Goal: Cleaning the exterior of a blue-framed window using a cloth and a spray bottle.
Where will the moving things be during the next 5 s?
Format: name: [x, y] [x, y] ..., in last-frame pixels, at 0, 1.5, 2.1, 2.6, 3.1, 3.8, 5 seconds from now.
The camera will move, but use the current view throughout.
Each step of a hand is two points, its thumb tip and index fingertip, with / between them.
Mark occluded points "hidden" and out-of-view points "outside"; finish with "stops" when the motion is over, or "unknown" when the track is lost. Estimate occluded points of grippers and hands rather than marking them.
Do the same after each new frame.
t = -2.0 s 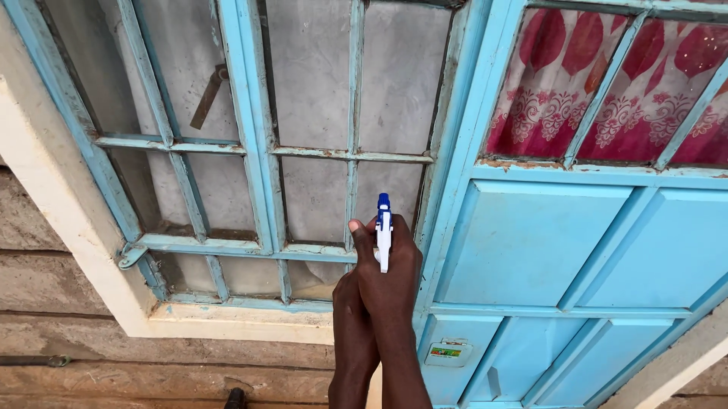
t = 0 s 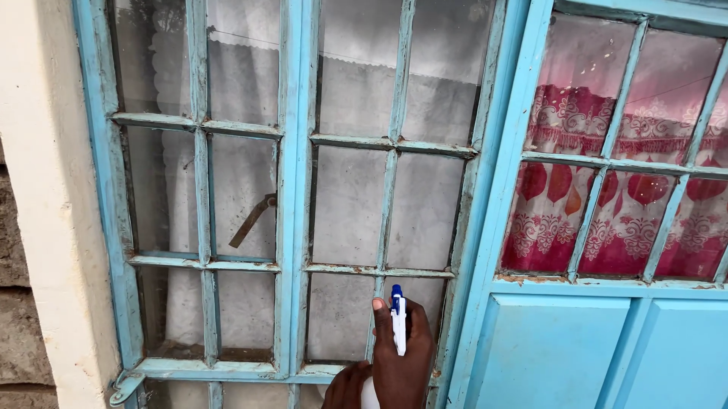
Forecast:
white spray bottle with blue nozzle: [378, 384] [392, 390] [469, 387] outside outside outside [264, 356]
left hand: outside/[364, 387] [395, 396]/[391, 364] [480, 385]/[471, 365] outside/[477, 400] outside outside [277, 372]/[280, 333]
right hand: [376, 303]/[386, 309] [385, 306]/[391, 308] [471, 297]/[478, 302] [483, 339]/[488, 341] [422, 349]/[426, 365] [354, 385]/[365, 395] [273, 271]/[285, 281]

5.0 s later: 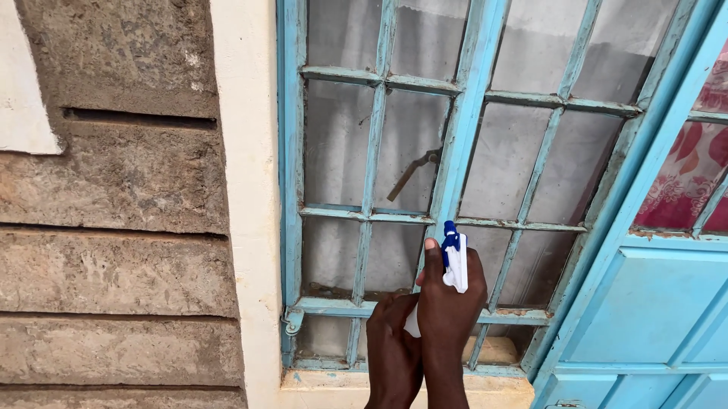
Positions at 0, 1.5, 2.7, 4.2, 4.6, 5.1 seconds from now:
white spray bottle with blue nozzle: [421, 320] [334, 297] [367, 296] [341, 136] [342, 138] [337, 133]
left hand: [426, 333]/[422, 297] [339, 305]/[341, 274] [356, 303]/[359, 277] [358, 151]/[338, 107] [349, 149]/[342, 109] [349, 141]/[331, 105]
right hand: [432, 241]/[437, 250] [317, 228]/[335, 227] [350, 227]/[361, 243] [313, 26]/[342, 34] [330, 25]/[345, 54] [316, 26]/[330, 39]

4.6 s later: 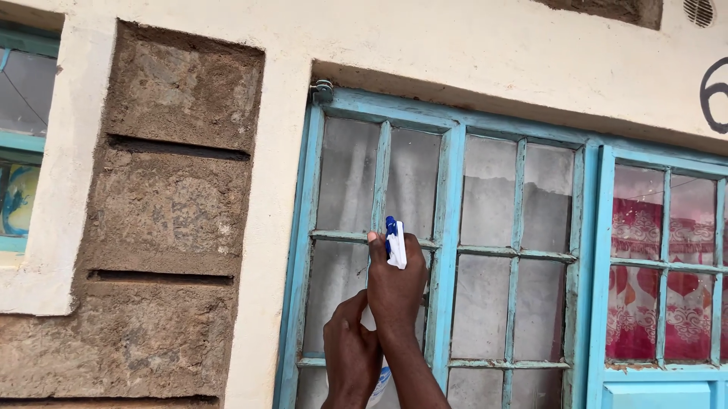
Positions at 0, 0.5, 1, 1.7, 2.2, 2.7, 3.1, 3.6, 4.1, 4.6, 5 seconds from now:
white spray bottle with blue nozzle: [373, 318] [367, 313] [407, 292] [467, 333] [487, 322] [509, 305] [513, 310] [546, 305] [566, 319] [573, 352] [576, 375]
left hand: [374, 328]/[365, 292] [373, 320]/[355, 289] [413, 298]/[401, 268] [484, 336]/[473, 326] [502, 319]/[490, 314] [524, 305]/[508, 295] [528, 311]/[511, 307] [559, 307]/[546, 305] [582, 319]/[567, 310] [598, 351]/[578, 349] [597, 376]/[577, 366]
right hand: [373, 235]/[380, 253] [359, 234]/[366, 242] [399, 215]/[406, 233] [462, 263]/[468, 274] [470, 253]/[480, 269] [496, 225]/[500, 237] [499, 235]/[507, 258] [536, 227]/[541, 253] [552, 247]/[565, 253] [556, 288]/[576, 288] [555, 307]/[576, 315]

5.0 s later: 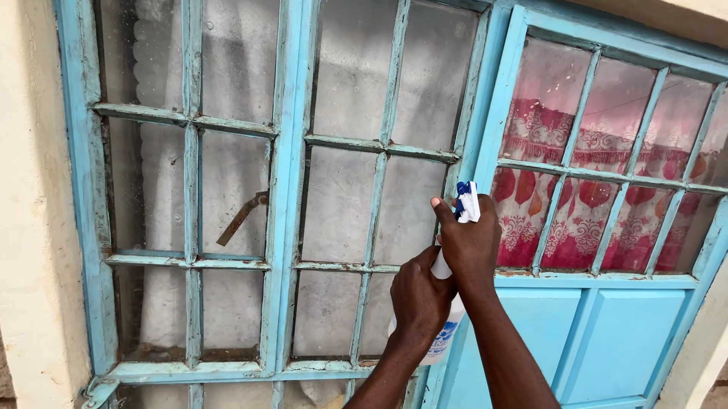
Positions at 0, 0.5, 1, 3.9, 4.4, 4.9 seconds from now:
white spray bottle with blue nozzle: [442, 270] [413, 283] [399, 320] outside outside outside
left hand: [461, 272]/[448, 261] [439, 273]/[422, 277] [420, 318]/[406, 317] outside unknown
right hand: [437, 201]/[460, 211] [411, 239]/[412, 220] [383, 279]/[388, 260] [399, 394]/[404, 404] outside outside

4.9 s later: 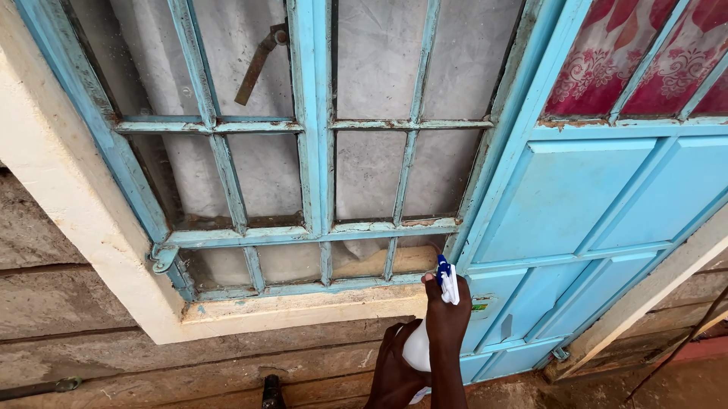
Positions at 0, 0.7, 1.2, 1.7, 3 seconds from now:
white spray bottle with blue nozzle: [422, 339] [444, 322] [390, 329] [357, 324] [339, 334]
left hand: outside/[416, 365] [466, 360]/[440, 307] [416, 353]/[383, 310] [386, 348]/[350, 308] [367, 354]/[338, 311]
right hand: [431, 276]/[436, 279] [451, 252]/[454, 266] [383, 256]/[387, 273] [342, 255]/[347, 278] [325, 265]/[329, 278]

